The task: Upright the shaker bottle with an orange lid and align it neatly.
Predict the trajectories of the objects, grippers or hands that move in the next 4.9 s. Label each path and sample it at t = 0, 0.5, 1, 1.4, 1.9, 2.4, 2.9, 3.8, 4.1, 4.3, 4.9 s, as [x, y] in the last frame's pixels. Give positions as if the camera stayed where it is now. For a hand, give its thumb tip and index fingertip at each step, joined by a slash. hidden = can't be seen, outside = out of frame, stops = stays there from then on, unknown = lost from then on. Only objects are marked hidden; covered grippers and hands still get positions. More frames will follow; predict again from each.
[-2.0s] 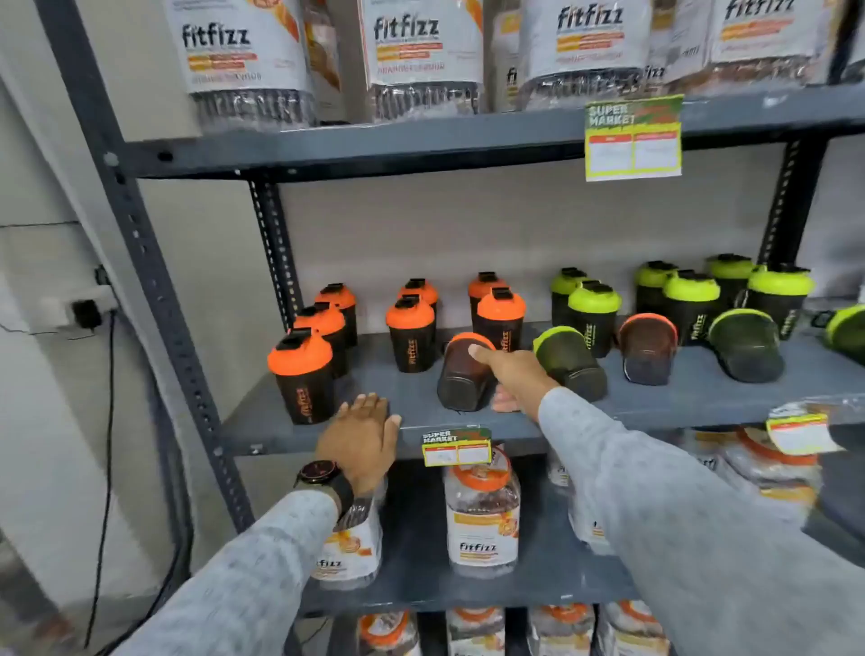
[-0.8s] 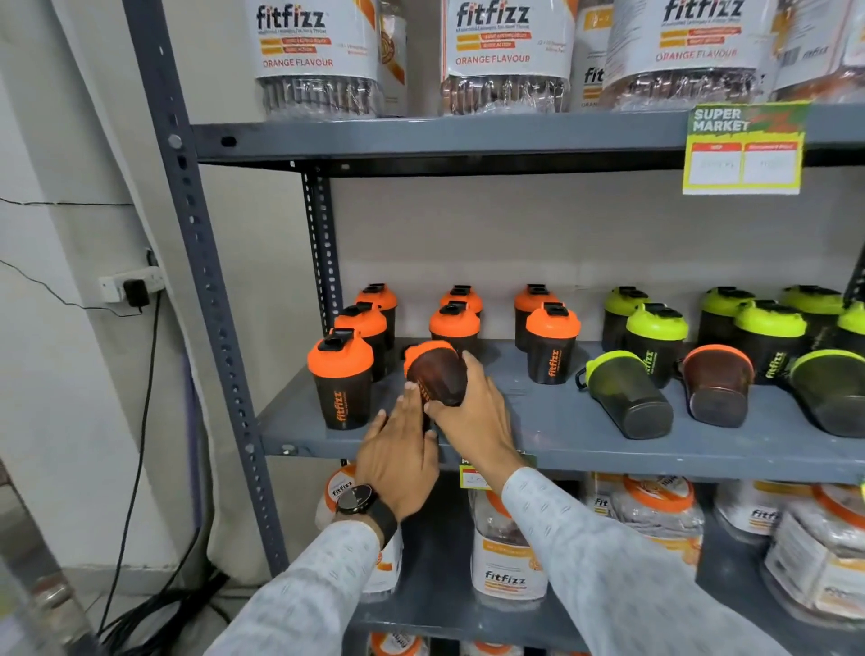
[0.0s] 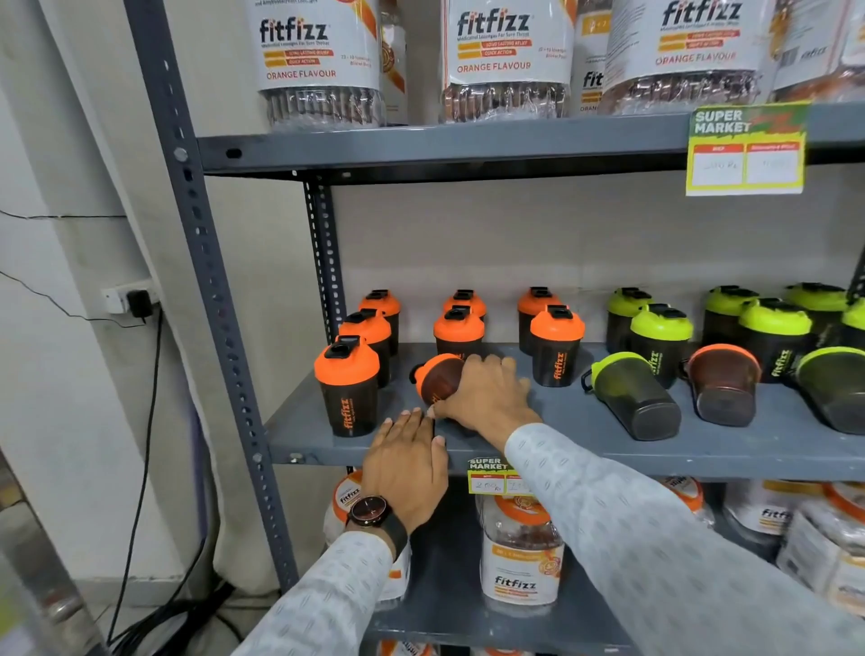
shaker bottle with orange lid: [443, 381] [469, 364] [475, 382] stops
shaker bottle with orange lid: [723, 384] [723, 384] [723, 384] [723, 384] [729, 385] [741, 319] [572, 368] [565, 384] stops
shaker bottle with green lid: [634, 395] [634, 395] [634, 395] [634, 395] [634, 395] [634, 395] [634, 395] [634, 395] [630, 396] [636, 389] [671, 382]
left hand: [438, 438]/[426, 416] [437, 437]/[427, 417] [438, 438]/[427, 418] [517, 450]/[514, 435] [560, 454]/[539, 423] [550, 459]/[530, 428] [541, 456]/[529, 420] [558, 453]/[534, 430] stops
right hand: [430, 410]/[470, 370] [455, 389]/[479, 356] [463, 414]/[484, 373] [597, 349]/[584, 316] [719, 360]/[743, 383] [713, 322]/[733, 328] [543, 398]/[596, 370] [649, 358]/[667, 361] [625, 375]/[639, 387] [631, 369]/[651, 379] [652, 397]/[696, 378]

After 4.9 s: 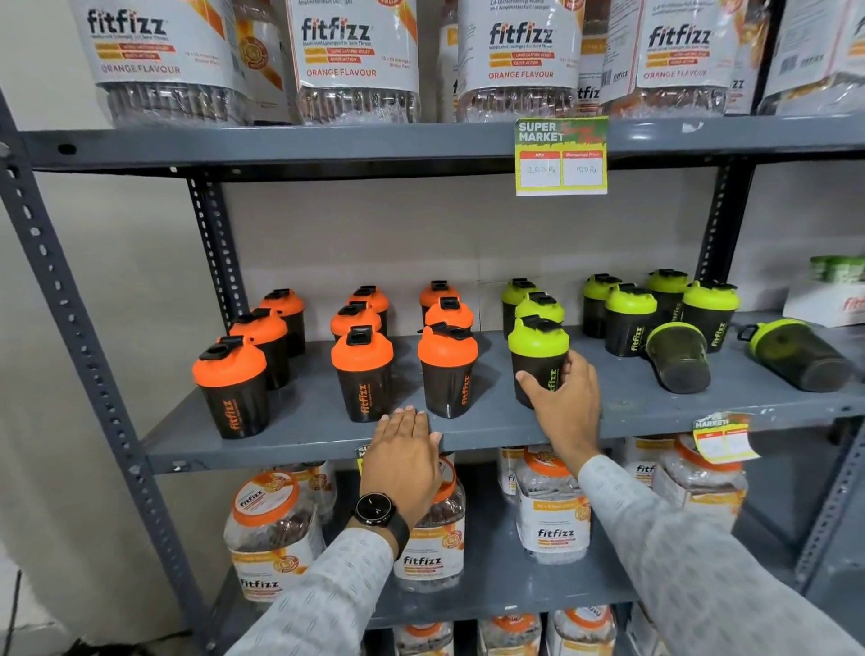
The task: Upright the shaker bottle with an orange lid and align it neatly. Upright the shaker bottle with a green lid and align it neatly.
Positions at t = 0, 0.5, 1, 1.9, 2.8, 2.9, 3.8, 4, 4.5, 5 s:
shaker bottle with green lid: [800, 354] [800, 354] [800, 354] [800, 354] [799, 355] [801, 355] [776, 331] [765, 342] [775, 346] [780, 348]
left hand: [435, 432]/[422, 408] [433, 428]/[420, 408] [664, 406]/[634, 383] [648, 401]/[615, 382] [656, 396]/[622, 376] [656, 396]/[623, 375] [658, 395]/[625, 376] [658, 395]/[625, 376] [662, 393]/[628, 374] [750, 373]/[695, 347]
right hand: [519, 375]/[557, 356] [538, 382]/[585, 354] [693, 336]/[722, 335] [680, 362]/[703, 324] [793, 326]/[818, 320] [786, 344]/[817, 345] [761, 348]/[787, 336] [749, 362]/[789, 345] [752, 370]/[812, 343] [793, 367]/[833, 327]

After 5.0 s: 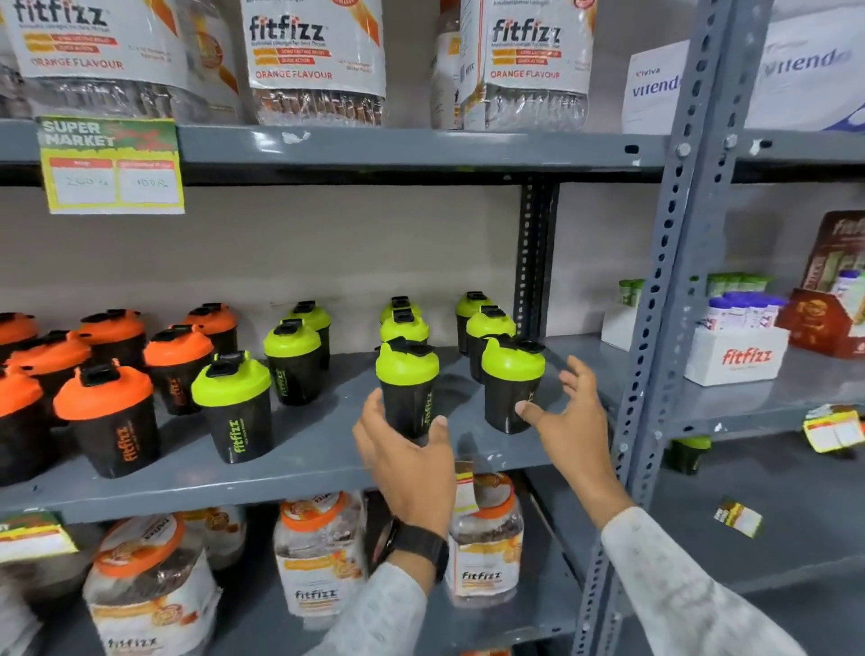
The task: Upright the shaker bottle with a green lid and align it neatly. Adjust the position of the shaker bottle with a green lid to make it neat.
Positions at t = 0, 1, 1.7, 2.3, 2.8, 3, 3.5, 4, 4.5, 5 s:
shaker bottle with green lid: [512, 384] [531, 374] [524, 378] [523, 376] [516, 375] [516, 375] stops
left hand: [442, 419]/[383, 390] [440, 418]/[404, 373] [433, 428]/[377, 387] [459, 403]/[387, 386] [450, 407]/[393, 390] [450, 408]/[394, 390] [451, 408]/[396, 389] [450, 409]/[396, 389] [432, 411]/[377, 393] [169, 467]/[110, 450]
right hand: [517, 407]/[566, 362] [502, 400]/[555, 362] [512, 418]/[579, 370] [497, 413]/[563, 374] [502, 409]/[545, 381] [501, 408]/[546, 381] [506, 409]/[550, 381] [508, 410]/[550, 379] [518, 408]/[558, 380] [298, 469]/[318, 434]

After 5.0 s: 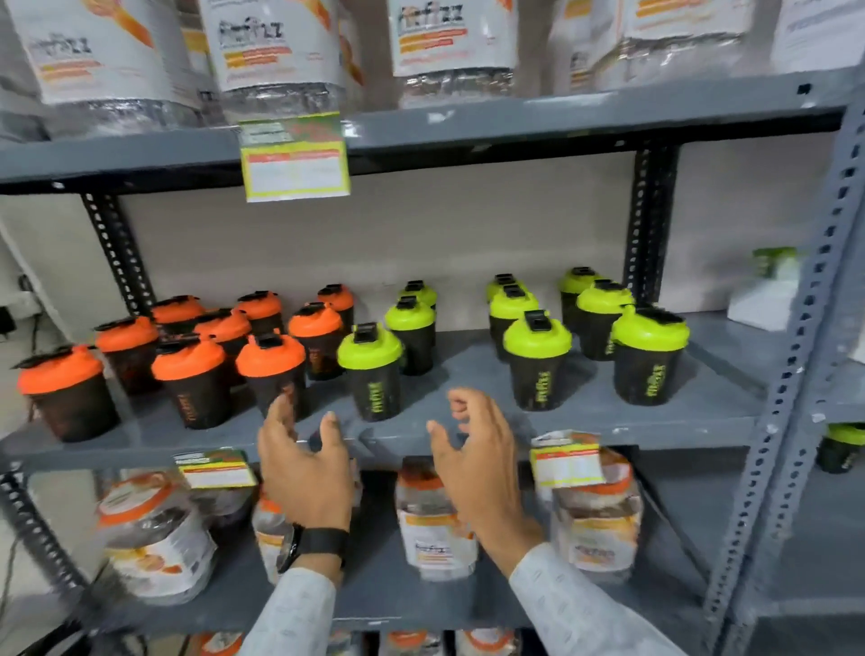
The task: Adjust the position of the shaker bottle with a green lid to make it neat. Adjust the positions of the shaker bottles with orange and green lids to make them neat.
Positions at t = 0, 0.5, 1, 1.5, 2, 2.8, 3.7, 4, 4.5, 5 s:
shaker bottle with orange lid: [274, 377] [266, 376] [289, 370] [289, 372] [287, 374] [280, 377] [285, 375] [289, 374] [289, 374] [293, 379]
shaker bottle with green lid: [372, 372] [365, 369] [387, 366] [393, 367] [396, 366] [396, 372] [400, 367] [403, 367] stops
left hand: [327, 419]/[283, 402] [307, 394]/[235, 374] [307, 393]/[267, 370] [308, 395]/[268, 368] [308, 394]/[268, 369] [273, 424]/[232, 397] [319, 394]/[243, 373] [317, 399]/[265, 376] [315, 401]/[267, 376] [130, 426]/[104, 413]
right hand: [434, 427]/[450, 397] [332, 404]/[401, 365] [365, 400]/[412, 371] [375, 401]/[420, 369] [380, 402]/[425, 369] [400, 429]/[461, 371] [370, 404]/[443, 356] [379, 405]/[428, 367] [377, 406]/[429, 367] [321, 426]/[344, 407]

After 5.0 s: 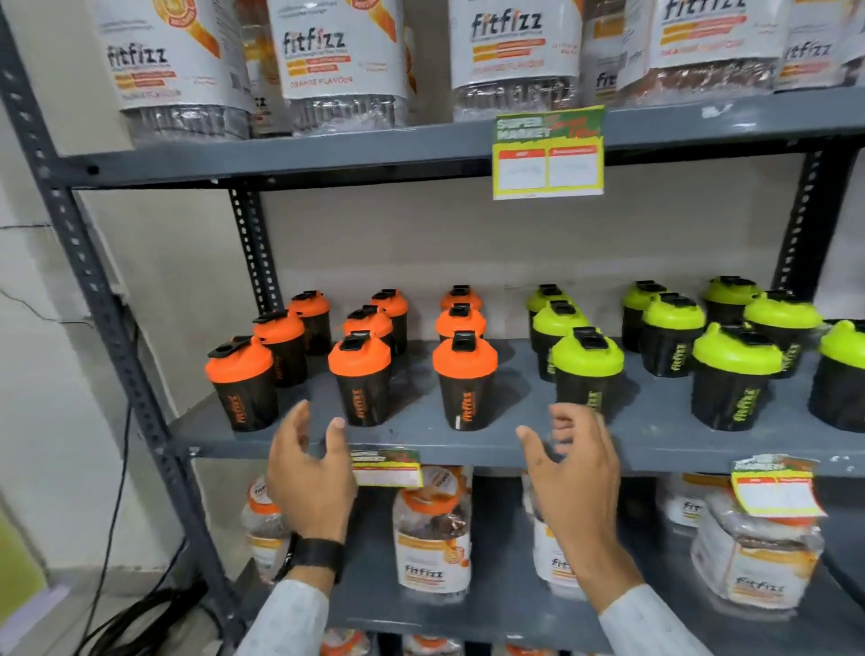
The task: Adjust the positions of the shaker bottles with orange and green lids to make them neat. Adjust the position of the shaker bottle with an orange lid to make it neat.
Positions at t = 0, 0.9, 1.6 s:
shaker bottle with orange lid: [361, 379] [349, 378] [343, 380]
left hand: [335, 420]/[304, 405] [264, 407]/[213, 377] [263, 406]/[209, 376]
right hand: [523, 432]/[551, 414] [334, 412]/[372, 382] [313, 416]/[374, 375]

